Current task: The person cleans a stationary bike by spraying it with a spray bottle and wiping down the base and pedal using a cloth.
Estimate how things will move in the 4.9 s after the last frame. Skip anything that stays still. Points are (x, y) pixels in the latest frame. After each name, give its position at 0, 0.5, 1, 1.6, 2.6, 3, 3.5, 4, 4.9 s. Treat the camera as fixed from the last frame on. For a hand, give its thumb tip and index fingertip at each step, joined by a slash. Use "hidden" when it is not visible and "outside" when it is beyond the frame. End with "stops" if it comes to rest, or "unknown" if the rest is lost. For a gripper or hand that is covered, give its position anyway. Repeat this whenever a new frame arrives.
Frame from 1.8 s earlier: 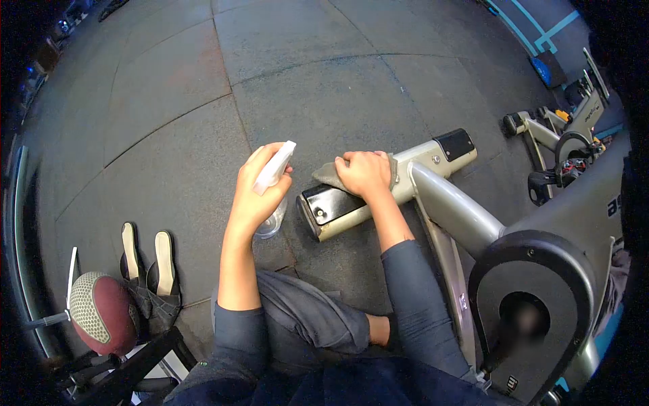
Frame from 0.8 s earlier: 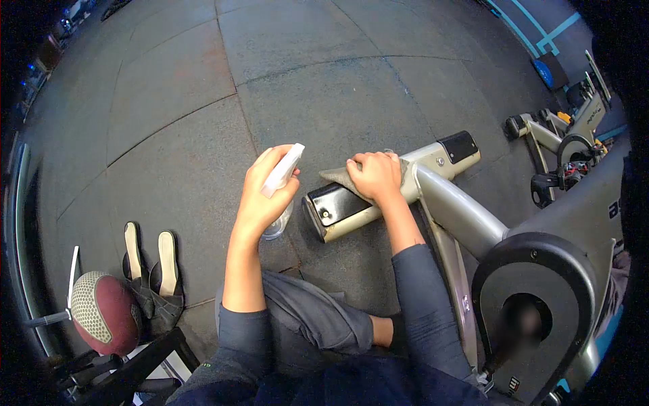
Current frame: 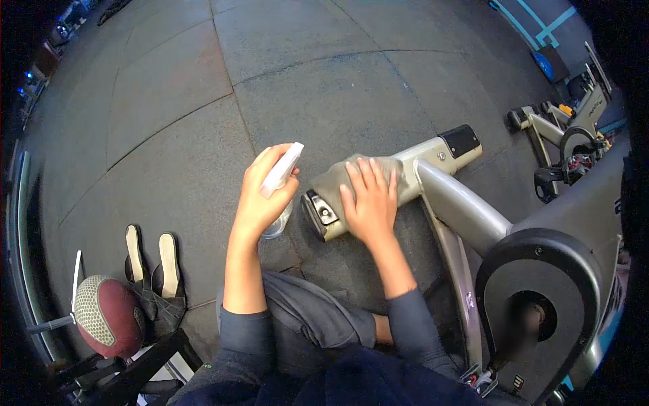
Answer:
clear spray bottle with white trigger: (278, 192) (278, 191) (281, 198) (350, 258) (368, 250) (365, 246) (369, 248) (364, 255) (365, 251)
grey-green cleaning cloth: (357, 186) (351, 180) (328, 217) (434, 268) (426, 195) (403, 186) (394, 173) (400, 182) (401, 190)
left hand: (292, 178)/(295, 150) (290, 176)/(294, 148) (295, 192)/(305, 163) (369, 267)/(395, 239) (385, 232)/(388, 191) (384, 226)/(378, 182) (388, 236)/(389, 190) (380, 247)/(395, 197) (383, 244)/(393, 199)
right hand: (343, 187)/(351, 162) (334, 176)/(341, 172) (327, 246)/(307, 227) (455, 265)/(445, 243) (423, 219)/(443, 190) (389, 195)/(398, 172) (374, 159)/(380, 154) (371, 189)/(386, 165) (382, 188)/(396, 161)

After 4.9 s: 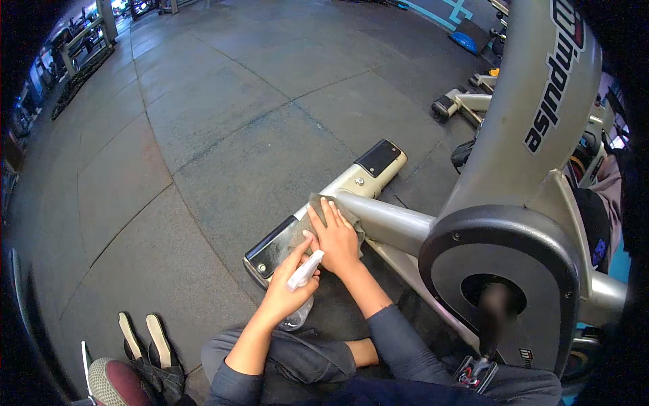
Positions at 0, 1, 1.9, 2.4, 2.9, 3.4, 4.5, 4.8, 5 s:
grey-green cleaning cloth: (324, 227) (322, 232) (325, 233) (305, 221) (325, 233) (305, 223) (321, 233) (315, 223) (306, 222)
right hand: (307, 231)/(311, 204) (309, 244)/(318, 210) (313, 234)/(333, 201) (303, 213)/(324, 180) (318, 245)/(344, 215) (308, 214)/(334, 186) (312, 245)/(339, 214) (308, 226)/(335, 196) (307, 216)/(331, 191)

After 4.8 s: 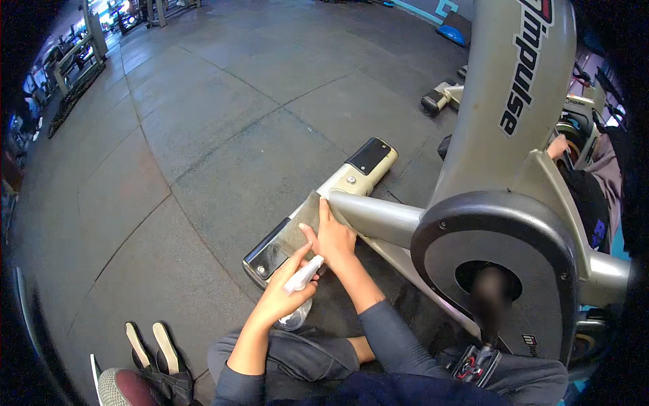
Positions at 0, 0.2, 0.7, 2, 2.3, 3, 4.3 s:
right hand: (303, 226)/(327, 196) (302, 217)/(324, 191) (306, 243)/(326, 210) (303, 244)/(324, 211) (300, 230)/(320, 200) (307, 242)/(324, 210) (304, 230)/(319, 198)

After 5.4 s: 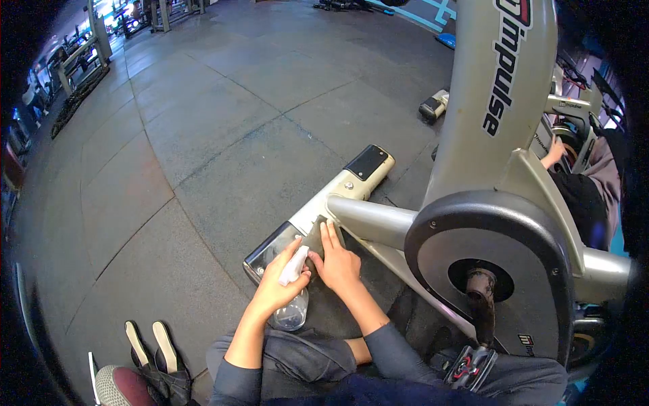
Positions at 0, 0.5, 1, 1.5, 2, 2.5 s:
grey-green cleaning cloth: (319, 241) (309, 226) (320, 233) (319, 245) (322, 230) (321, 232)
right hand: (309, 253)/(326, 222) (300, 227)/(316, 198) (305, 237)/(324, 209) (306, 260)/(322, 228) (303, 237)/(313, 209) (307, 237)/(317, 211)

